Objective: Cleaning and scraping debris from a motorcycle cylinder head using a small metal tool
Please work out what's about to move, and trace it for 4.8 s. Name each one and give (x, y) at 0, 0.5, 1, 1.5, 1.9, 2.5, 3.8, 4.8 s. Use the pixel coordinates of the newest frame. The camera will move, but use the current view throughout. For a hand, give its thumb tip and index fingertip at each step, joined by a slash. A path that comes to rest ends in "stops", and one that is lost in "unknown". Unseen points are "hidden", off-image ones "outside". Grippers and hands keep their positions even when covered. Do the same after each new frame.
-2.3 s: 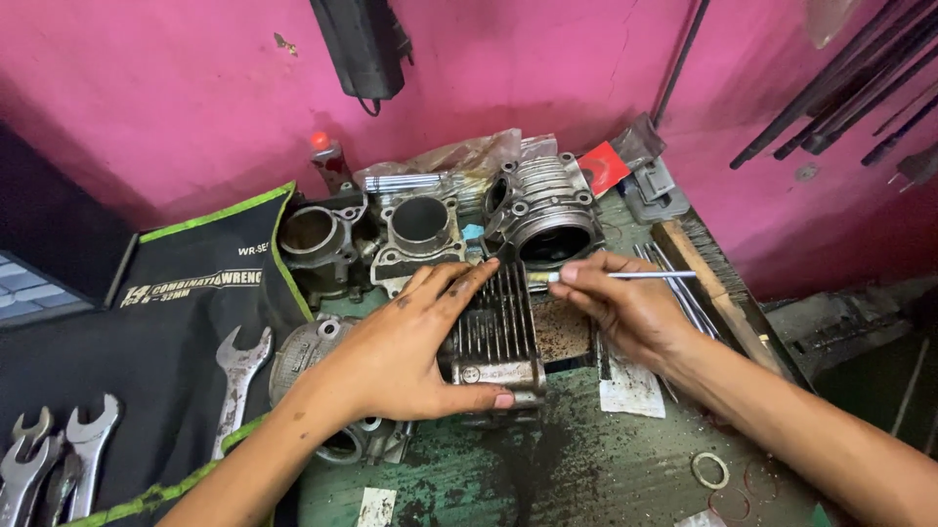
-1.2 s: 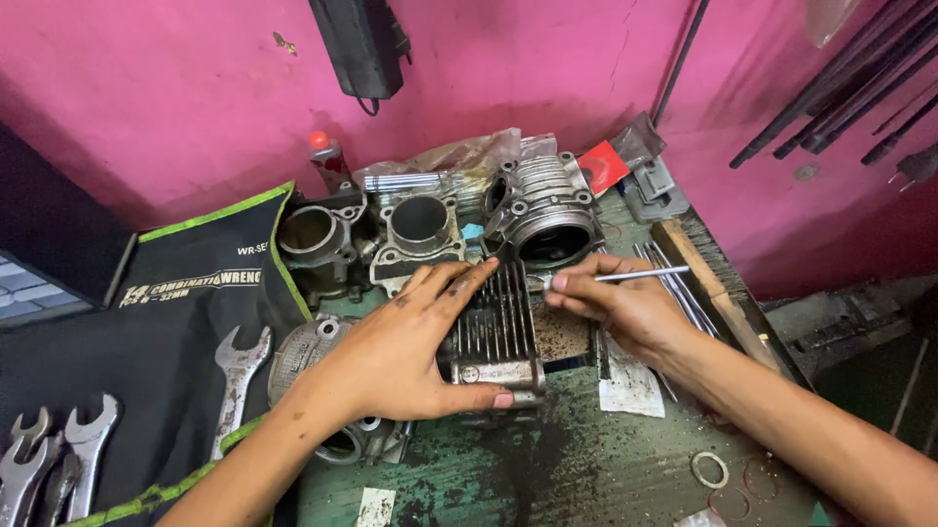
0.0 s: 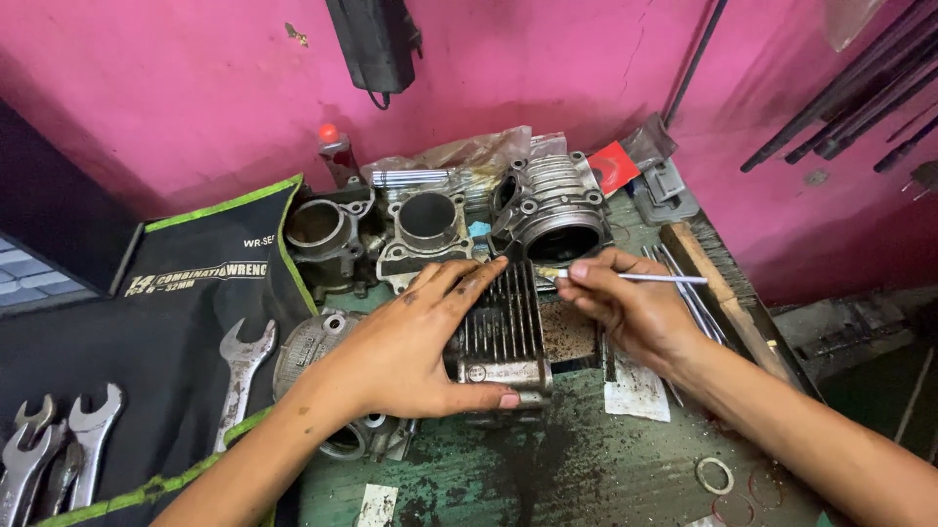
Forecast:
dirty finned cylinder block: (498, 337) (497, 338) (496, 336) (492, 339) (494, 339) (489, 339) (513, 355) (512, 356)
left hand: (514, 406)/(504, 255) (512, 401)/(513, 255) (507, 407)/(513, 256) (500, 417)/(518, 251) (488, 443)/(548, 314) (470, 429)/(534, 317) (488, 458)/(501, 308) (494, 461)/(493, 269)

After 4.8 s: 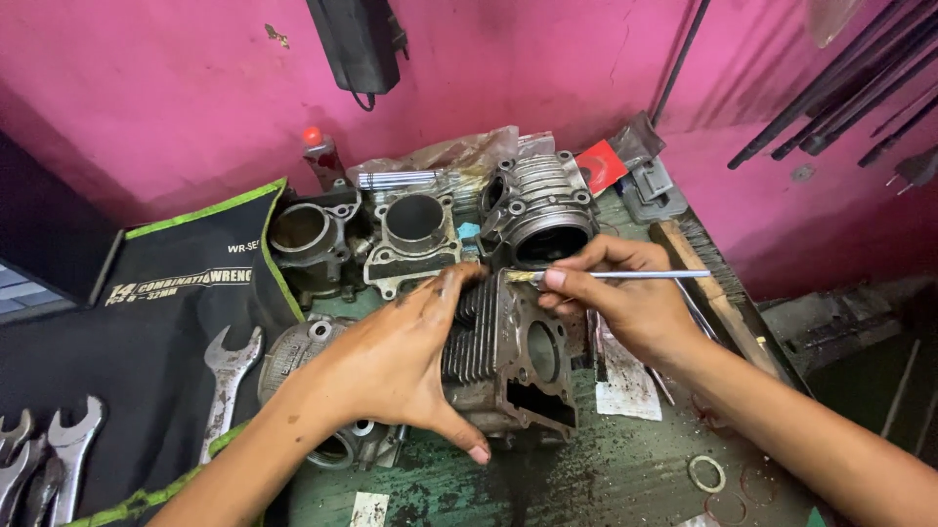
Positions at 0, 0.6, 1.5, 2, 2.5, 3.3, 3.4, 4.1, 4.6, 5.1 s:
right hand: (551, 281)/(563, 278) (549, 287)/(562, 287) (559, 284)/(572, 285) (559, 289)/(565, 287) (568, 276)/(585, 279) (569, 272)/(588, 277) (566, 289)/(571, 285) (558, 279)/(572, 279) (560, 290)/(564, 286) (559, 293)/(564, 287)

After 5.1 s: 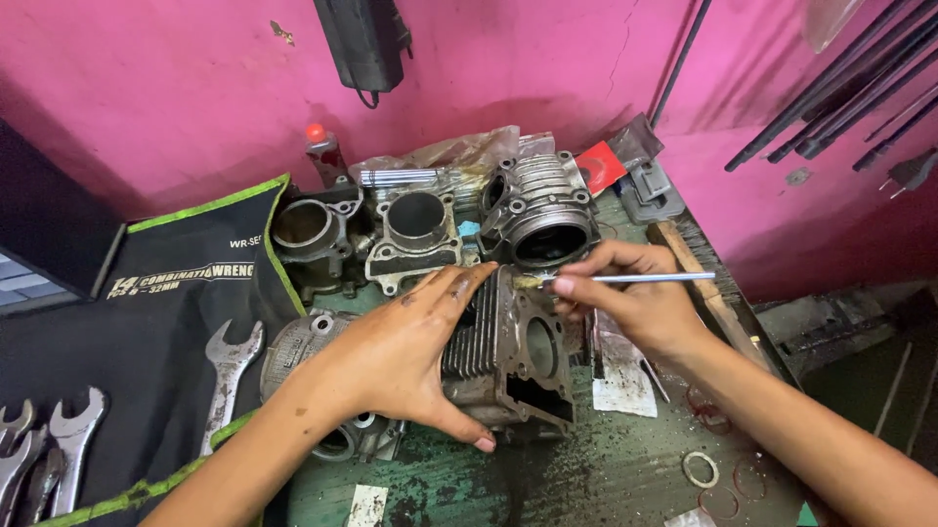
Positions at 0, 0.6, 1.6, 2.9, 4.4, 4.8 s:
small silver-handled brush: (614, 280) (615, 277) (616, 278) (612, 280) (619, 309) (626, 301)
right hand: (558, 289)/(563, 283) (554, 281)/(565, 281) (557, 274)/(568, 273) (556, 285)/(560, 280) (553, 320)/(556, 314) (562, 311)/(563, 297)

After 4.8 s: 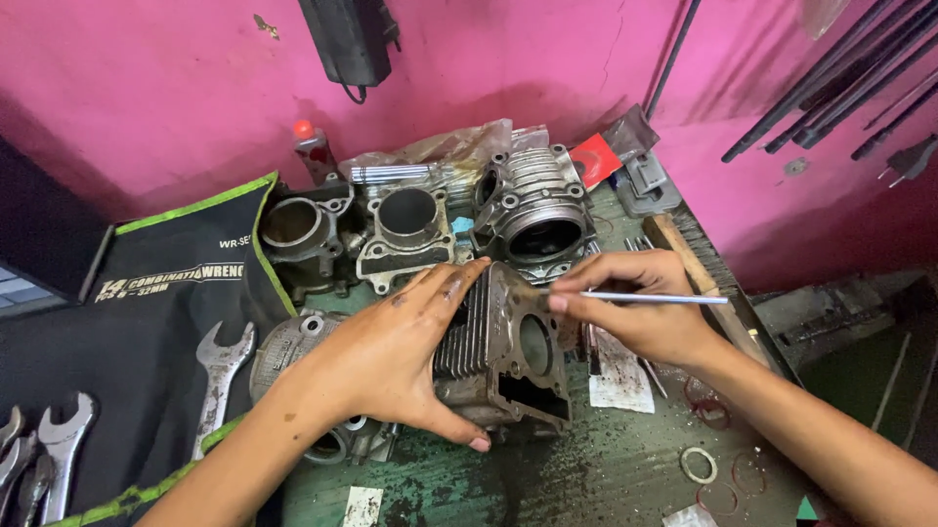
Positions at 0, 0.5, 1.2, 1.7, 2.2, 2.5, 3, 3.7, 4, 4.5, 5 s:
right hand: (555, 308)/(556, 294) (550, 312)/(553, 302) (552, 324)/(555, 315) (556, 333)/(560, 324) (551, 327)/(552, 319) (551, 333)/(554, 323) (552, 322)/(551, 313) (551, 308)/(553, 299) (548, 316)/(548, 306) (551, 314)/(552, 302) (584, 299)/(575, 286)

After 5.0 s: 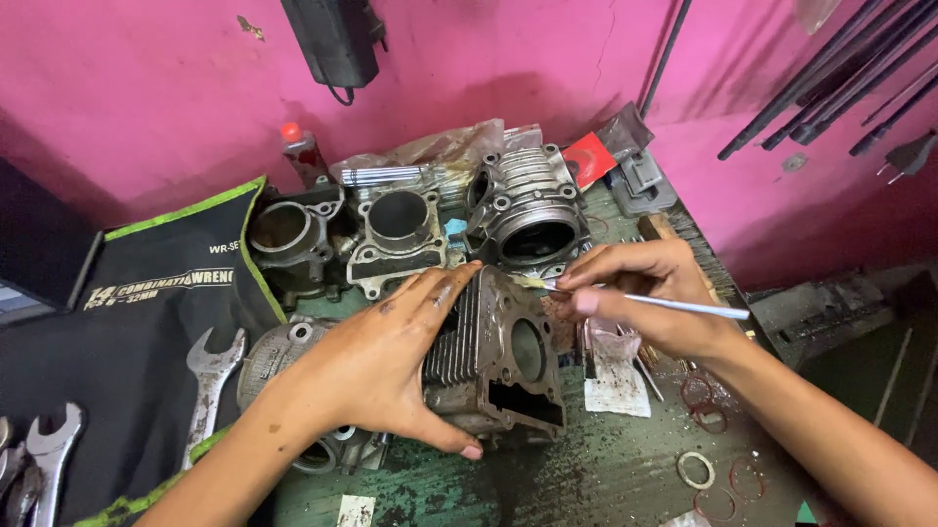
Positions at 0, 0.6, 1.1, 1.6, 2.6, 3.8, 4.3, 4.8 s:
small silver-handled brush: (630, 297) (612, 297) (620, 316) (622, 321) (622, 321) (611, 307) (603, 281) (605, 274)
right hand: (576, 304)/(566, 290) (549, 300)/(556, 293) (555, 318)/(562, 315) (555, 326)/(563, 322) (559, 334)/(568, 327) (555, 314)/(556, 300) (555, 294)/(552, 280) (551, 280)/(555, 265)

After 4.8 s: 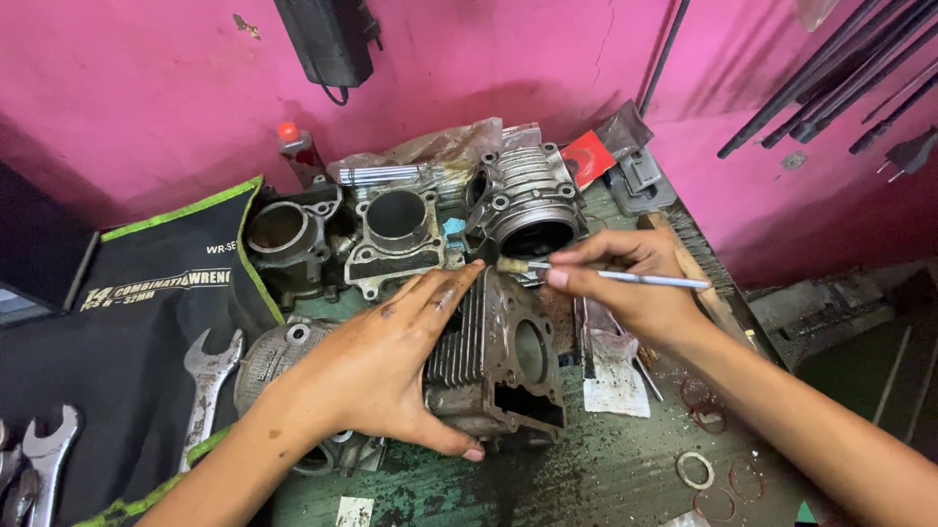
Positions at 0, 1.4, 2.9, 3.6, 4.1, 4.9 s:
small silver-handled brush: (604, 274) (609, 273) (623, 276) (615, 263) (622, 266) (626, 260)
right hand: (549, 280)/(553, 265) (553, 271)/(558, 264) (557, 274)/(573, 288) (555, 265)/(560, 269) (567, 276)/(562, 271) (570, 266)/(578, 273)

